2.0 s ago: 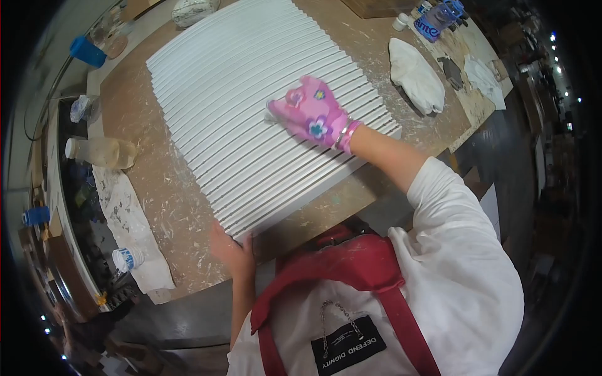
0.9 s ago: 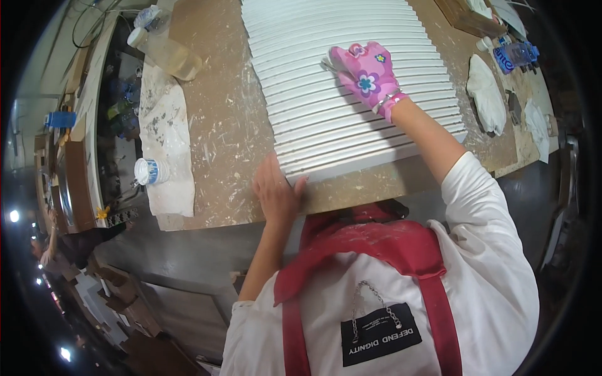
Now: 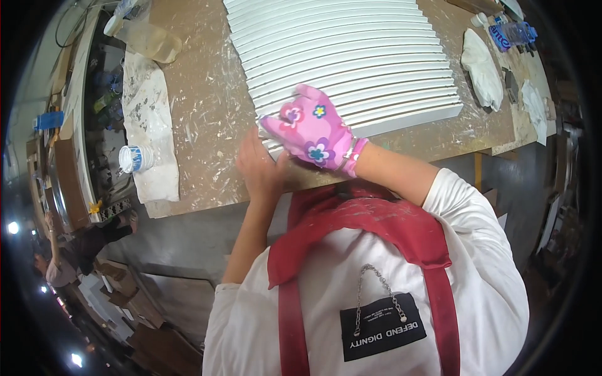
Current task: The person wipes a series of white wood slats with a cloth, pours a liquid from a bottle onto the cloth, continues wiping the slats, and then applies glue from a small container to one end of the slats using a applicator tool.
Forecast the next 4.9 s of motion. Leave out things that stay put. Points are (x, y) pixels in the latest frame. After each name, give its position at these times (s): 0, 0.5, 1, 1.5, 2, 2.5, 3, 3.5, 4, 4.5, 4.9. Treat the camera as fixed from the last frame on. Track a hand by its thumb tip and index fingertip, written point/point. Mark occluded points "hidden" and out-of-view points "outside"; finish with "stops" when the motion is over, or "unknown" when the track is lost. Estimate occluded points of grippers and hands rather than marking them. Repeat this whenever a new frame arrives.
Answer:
large white cloth: (482, 70) (482, 70) (482, 70) (482, 70) (482, 70) (479, 62) (317, 117) (472, 68) (490, 94) (432, 69) (367, 78)
small folded white rag: (263, 126) (302, 115) (476, 94) (214, 105) (168, 131) stops
left hand: (287, 152)/(254, 129) (286, 155)/(254, 130) (279, 156)/(248, 132) (296, 151)/(260, 123) (295, 156)/(259, 129) (273, 159)/(242, 135) (281, 147)/(254, 120) (281, 152)/(253, 121) (285, 149)/(255, 116) (282, 153)/(253, 122) (281, 154)/(253, 122)
right hand: (292, 128)/(274, 110) (316, 126)/(305, 114) (480, 107)/(483, 91) (230, 111)/(224, 92) (272, 52)/(260, 31) (474, 72)/(479, 62) (339, 145)/(322, 137) (472, 99)/(468, 79) (492, 111)/(489, 94) (450, 91)/(440, 76) (395, 99)/(381, 84)

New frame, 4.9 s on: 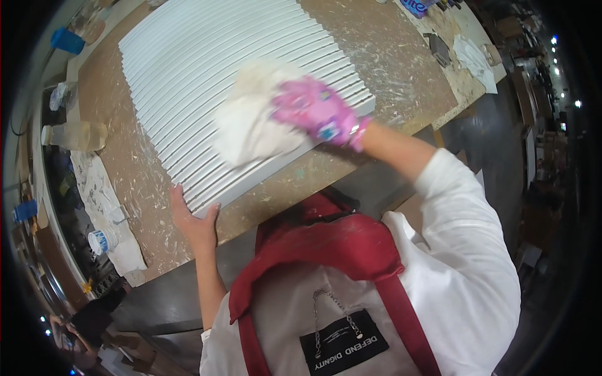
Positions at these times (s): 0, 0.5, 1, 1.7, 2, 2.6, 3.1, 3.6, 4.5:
large white cloth: (259, 113) (314, 53) (354, 55) (283, 67) (289, 43) (280, 87) (285, 134) (185, 180) (168, 224)
left hand: (214, 206)/(179, 186) (215, 205)/(180, 185) (212, 208)/(167, 193) (239, 167)/(203, 133) (237, 170)/(201, 131) (231, 89)/(222, 74) (305, 157)/(309, 125) (210, 181)/(202, 163) (177, 225)/(164, 210)
right hand: (298, 120)/(278, 112) (373, 44)/(352, 23) (374, 64)/(361, 52) (313, 82)/(302, 69) (312, 45)/(302, 32) (332, 84)/(315, 60) (319, 127)/(299, 96) (317, 138)/(300, 93) (317, 140)/(299, 94)

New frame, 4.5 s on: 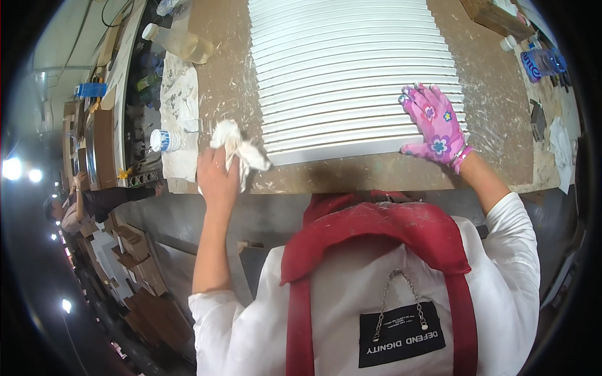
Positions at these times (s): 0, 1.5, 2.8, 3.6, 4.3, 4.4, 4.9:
large white cloth: (237, 150) (316, 43) (260, 20) outside outside outside outside
white wood slat: hidden hidden hidden outside outside outside (333, 0)
left hand: (245, 155)/(240, 137) (321, 59)/(316, 37) (266, 36)/(258, 16) outside outside outside outside
right hand: (406, 146)/(408, 98) (424, 93)/(421, 58) (407, 50)/(411, 25) (406, 50)/(408, 24) outside outside outside

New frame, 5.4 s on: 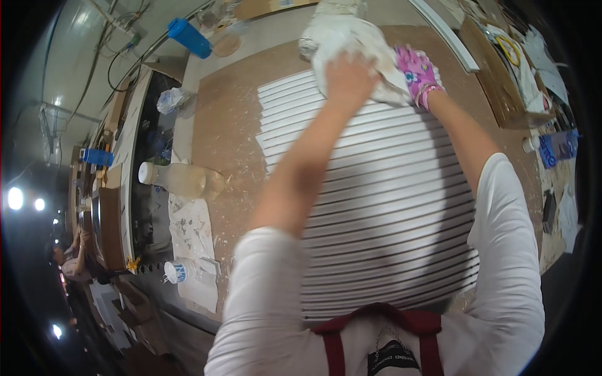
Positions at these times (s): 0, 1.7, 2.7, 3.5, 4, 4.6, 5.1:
large white cloth: (356, 56) (243, 55) (424, 52) (361, 55) (429, 44) (384, 62) (386, 58)
left hand: (372, 76)/(367, 56) (214, 50)/(235, 44) (303, 84)/(294, 73) stops
right hand: (398, 76)/(399, 53) (398, 68)/(401, 46) (432, 51)/(434, 47) (367, 64)/(362, 51) (432, 50)/(430, 45) (400, 63)/(402, 55) (397, 61)/(395, 54)

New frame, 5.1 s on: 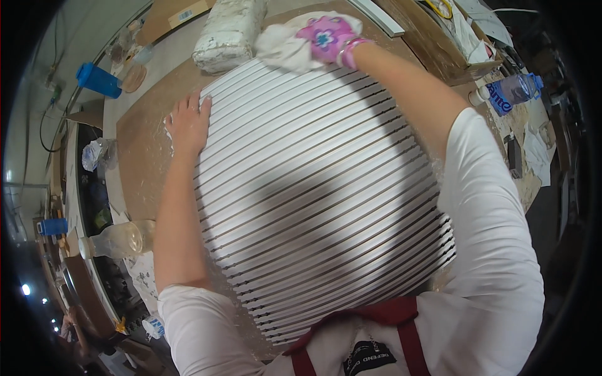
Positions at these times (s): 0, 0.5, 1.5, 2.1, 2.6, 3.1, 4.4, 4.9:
large white cloth: (293, 44) (283, 77) (295, 74) (333, 85) (226, 112) (407, 78) (303, 194) (455, 160)
left hand: (208, 100)/(198, 90) (204, 103)/(194, 94) (230, 124)/(220, 103) (228, 124)/(218, 102) (202, 155)/(192, 134) (207, 149)/(194, 131) (272, 213)/(260, 180) (297, 237)/(282, 204)
right hand: (306, 44)/(303, 37) (295, 69)/(288, 61) (326, 73)/(315, 65) (351, 99)/(343, 88) (224, 118)/(234, 112) (381, 51)/(373, 42) (346, 206)/(328, 200) (440, 160)/(430, 140)

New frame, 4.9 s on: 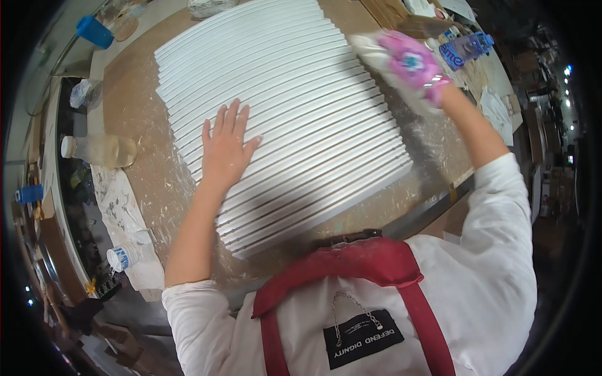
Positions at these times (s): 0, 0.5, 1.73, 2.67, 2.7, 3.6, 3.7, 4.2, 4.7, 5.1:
large white cloth: (390, 68) (434, 75) (151, 66) (296, 52) (292, 42) (318, 45) (361, 30) (381, 43) (355, 75) (410, 92)
left hand: (256, 139)/(244, 109) (255, 139)/(244, 109) (163, 72)/(153, 68) (254, 28)/(259, 29) (235, 23)/(239, 22) (182, 49)/(171, 41) (183, 48)/(173, 40) (250, 83)/(245, 56) (253, 80)/(249, 55) unknown
right hand: (377, 67)/(366, 53) (434, 79)/(432, 71) (326, 97)/(328, 69) (314, 28)/(295, 18) (314, 19)/(297, 10) (335, 42)/(322, 23) (358, 39)/(351, 26) (380, 53)/(376, 36) (378, 79)/(368, 57) (413, 102)/(417, 80)

